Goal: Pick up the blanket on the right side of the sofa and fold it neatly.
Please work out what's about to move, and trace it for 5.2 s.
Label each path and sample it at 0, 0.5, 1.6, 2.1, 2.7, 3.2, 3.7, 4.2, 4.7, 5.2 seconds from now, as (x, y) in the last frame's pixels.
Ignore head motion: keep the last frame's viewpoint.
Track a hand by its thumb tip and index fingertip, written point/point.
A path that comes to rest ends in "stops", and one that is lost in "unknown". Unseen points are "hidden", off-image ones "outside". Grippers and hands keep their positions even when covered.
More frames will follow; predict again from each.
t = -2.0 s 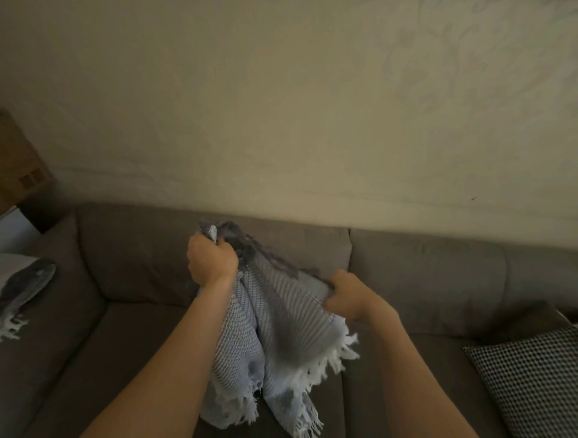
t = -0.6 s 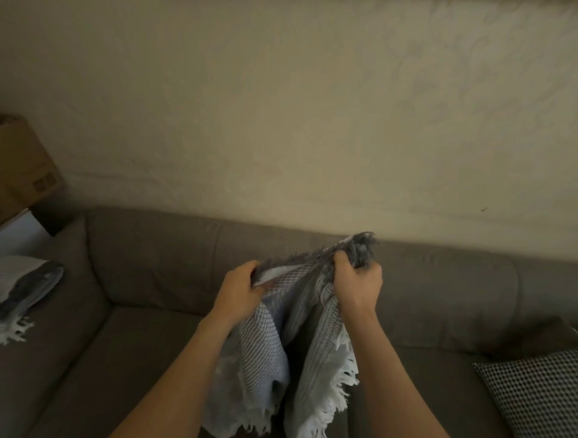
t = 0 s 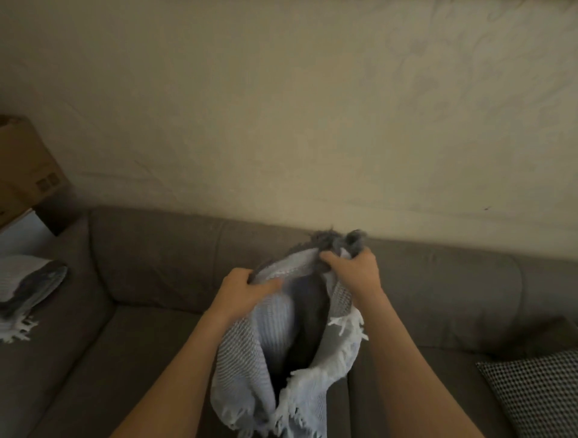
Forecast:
gray fringed blanket: (287, 334) (282, 368) (278, 358) (278, 366) (277, 361) (280, 366) (276, 374) (271, 380) stops
left hand: (281, 280)/(276, 289) (297, 308)/(276, 315) (280, 284)/(277, 297) (271, 302)/(260, 315) (239, 285)/(241, 306) (277, 306)/(277, 307) (277, 302)/(285, 310) (266, 307)/(273, 315) (260, 311)/(269, 312) (273, 321)/(278, 321)
right hand: (320, 251)/(337, 251) (283, 320)/(293, 316) (292, 293)/(298, 257) (301, 300)/(311, 300) (319, 316)/(322, 316) (311, 291)/(321, 306) (284, 300)/(305, 313) (270, 312)/(272, 318) (276, 318)/(284, 325) (274, 323)/(283, 323)

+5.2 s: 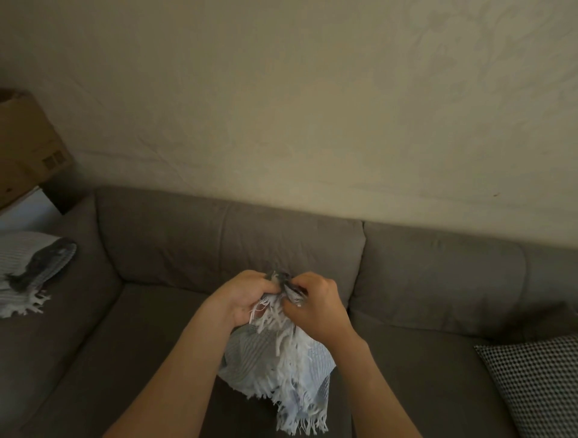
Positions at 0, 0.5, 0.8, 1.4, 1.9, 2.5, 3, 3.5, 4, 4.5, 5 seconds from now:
gray fringed blanket: (280, 354) (279, 353) (282, 344) (278, 351) (278, 351) (288, 327) (310, 291) (324, 279) (307, 279) (284, 285) (271, 288)
left hand: (283, 297)/(287, 297) (282, 288)/(286, 288) (260, 257)/(247, 279) (273, 286)/(283, 293) (276, 271)/(268, 265) (288, 284)/(307, 251) (319, 205)/(317, 210) (299, 255)/(280, 255) (271, 193)/(260, 203) (283, 218)/(271, 204) (277, 220)/(274, 217)
right hand: (285, 298)/(293, 299) (293, 286)/(301, 303) (310, 275)/(320, 295) (291, 281)/(285, 286) (288, 295)/(282, 279) (310, 249)/(303, 247) (360, 177)/(357, 173) (393, 172)/(385, 160) (356, 199)/(369, 187) (370, 240)/(368, 226) (343, 269)/(334, 261)

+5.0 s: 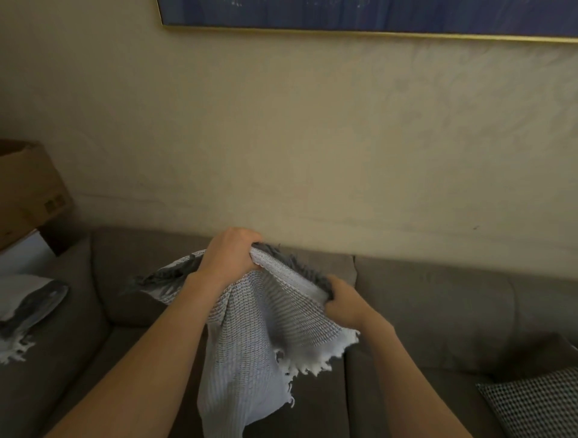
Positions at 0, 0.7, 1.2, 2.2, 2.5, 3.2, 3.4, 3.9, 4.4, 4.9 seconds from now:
gray fringed blanket: (260, 325) (292, 321) (302, 321) (272, 298) (285, 305) (271, 317) (278, 325) (282, 340) (283, 345) (287, 345)
left hand: (265, 258)/(262, 256) (227, 264)/(234, 264) (266, 269)/(254, 266) (211, 218)/(220, 203) (210, 218)/(219, 203) (224, 228)/(228, 231) (222, 242)/(219, 249) (219, 273)/(224, 265) (248, 297)/(230, 297) (255, 300)/(252, 297)
right hand: (329, 304)/(321, 296) (342, 248)/(339, 235) (343, 250)/(349, 268) (321, 279)/(332, 275) (334, 294)/(342, 280) (354, 265)/(360, 273) (338, 263)/(356, 267) (327, 275)/(339, 269) (335, 286)/(352, 299) (327, 283)/(348, 292)

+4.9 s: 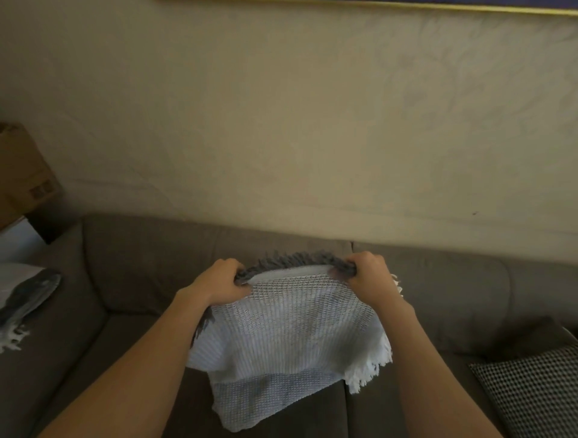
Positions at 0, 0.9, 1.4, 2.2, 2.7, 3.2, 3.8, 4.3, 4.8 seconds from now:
gray fringed blanket: (289, 334) (314, 321) (294, 314) (284, 295) (274, 282) (270, 287) (278, 290) (286, 279) (297, 285)
left hand: (255, 289)/(252, 286) (271, 282)/(310, 262) (267, 225)/(287, 207) (264, 207)/(271, 184) (252, 195)/(249, 171) (254, 202)/(259, 177) (255, 198)/(272, 179) (245, 203)/(251, 178) (248, 222)/(240, 200)
right hand: (329, 271)/(350, 280) (354, 250)/(342, 243) (320, 250)/(320, 235) (283, 272)/(298, 265) (308, 262)/(337, 261) (306, 257)/(316, 258) (292, 266)/(304, 261) (329, 224)/(335, 224) (352, 218)/(339, 212)

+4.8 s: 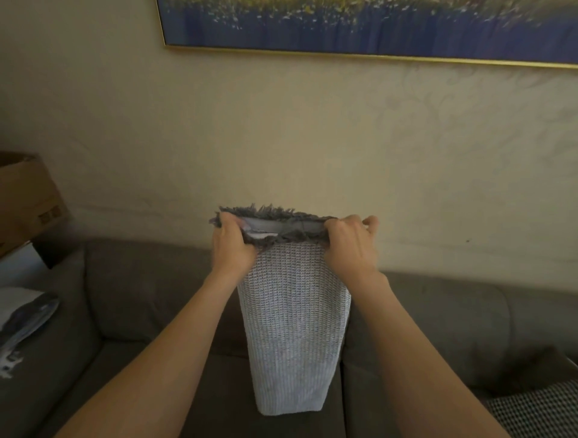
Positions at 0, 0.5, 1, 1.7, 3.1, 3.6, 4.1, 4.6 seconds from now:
gray fringed blanket: (292, 309) (294, 328) (301, 343) (284, 320) (241, 320) (202, 315) (236, 310) (246, 323)
left hand: (246, 247)/(240, 227) (255, 260)/(256, 254) (295, 272)/(296, 265) (289, 231)/(282, 223) (215, 237)/(210, 259) (192, 241)/(190, 250) (228, 279)/(230, 266) (253, 291)/(248, 288)
right hand: (344, 244)/(332, 238) (339, 269)/(333, 264) (316, 297)/(316, 258) (325, 259)/(323, 243) (233, 281)/(264, 276) (213, 245)/(220, 244) (232, 236)/(241, 244) (300, 263)/(297, 226)

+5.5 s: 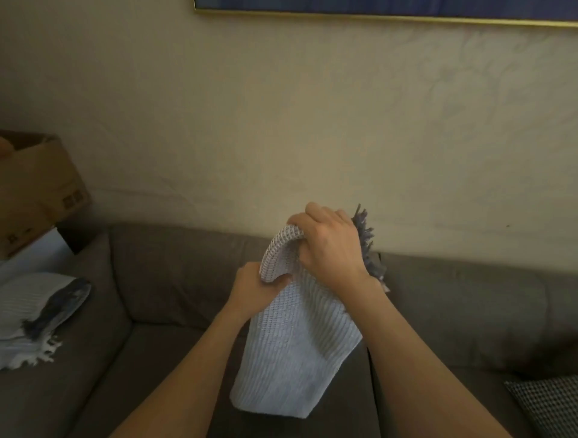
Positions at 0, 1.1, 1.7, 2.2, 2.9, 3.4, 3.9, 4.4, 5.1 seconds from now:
gray fringed blanket: (298, 321) (291, 314) (304, 333) (324, 310) (325, 324) (308, 293) (300, 291) (303, 284) (319, 304)
left hand: (291, 276)/(285, 277) (265, 239)/(272, 228) (306, 253)/(311, 240) (310, 262)/(310, 224) (314, 251)/(321, 210) (274, 234)/(285, 233) (283, 220)/(284, 200) (282, 218)/(286, 214) (277, 243)/(266, 247)
right hand: (312, 241)/(295, 226) (325, 309)/(331, 297) (324, 250)/(315, 228) (360, 220)/(356, 207) (333, 223)/(336, 214) (361, 291)/(358, 275) (322, 295)/(320, 280) (316, 320)/(326, 324) (364, 306)/(356, 303)

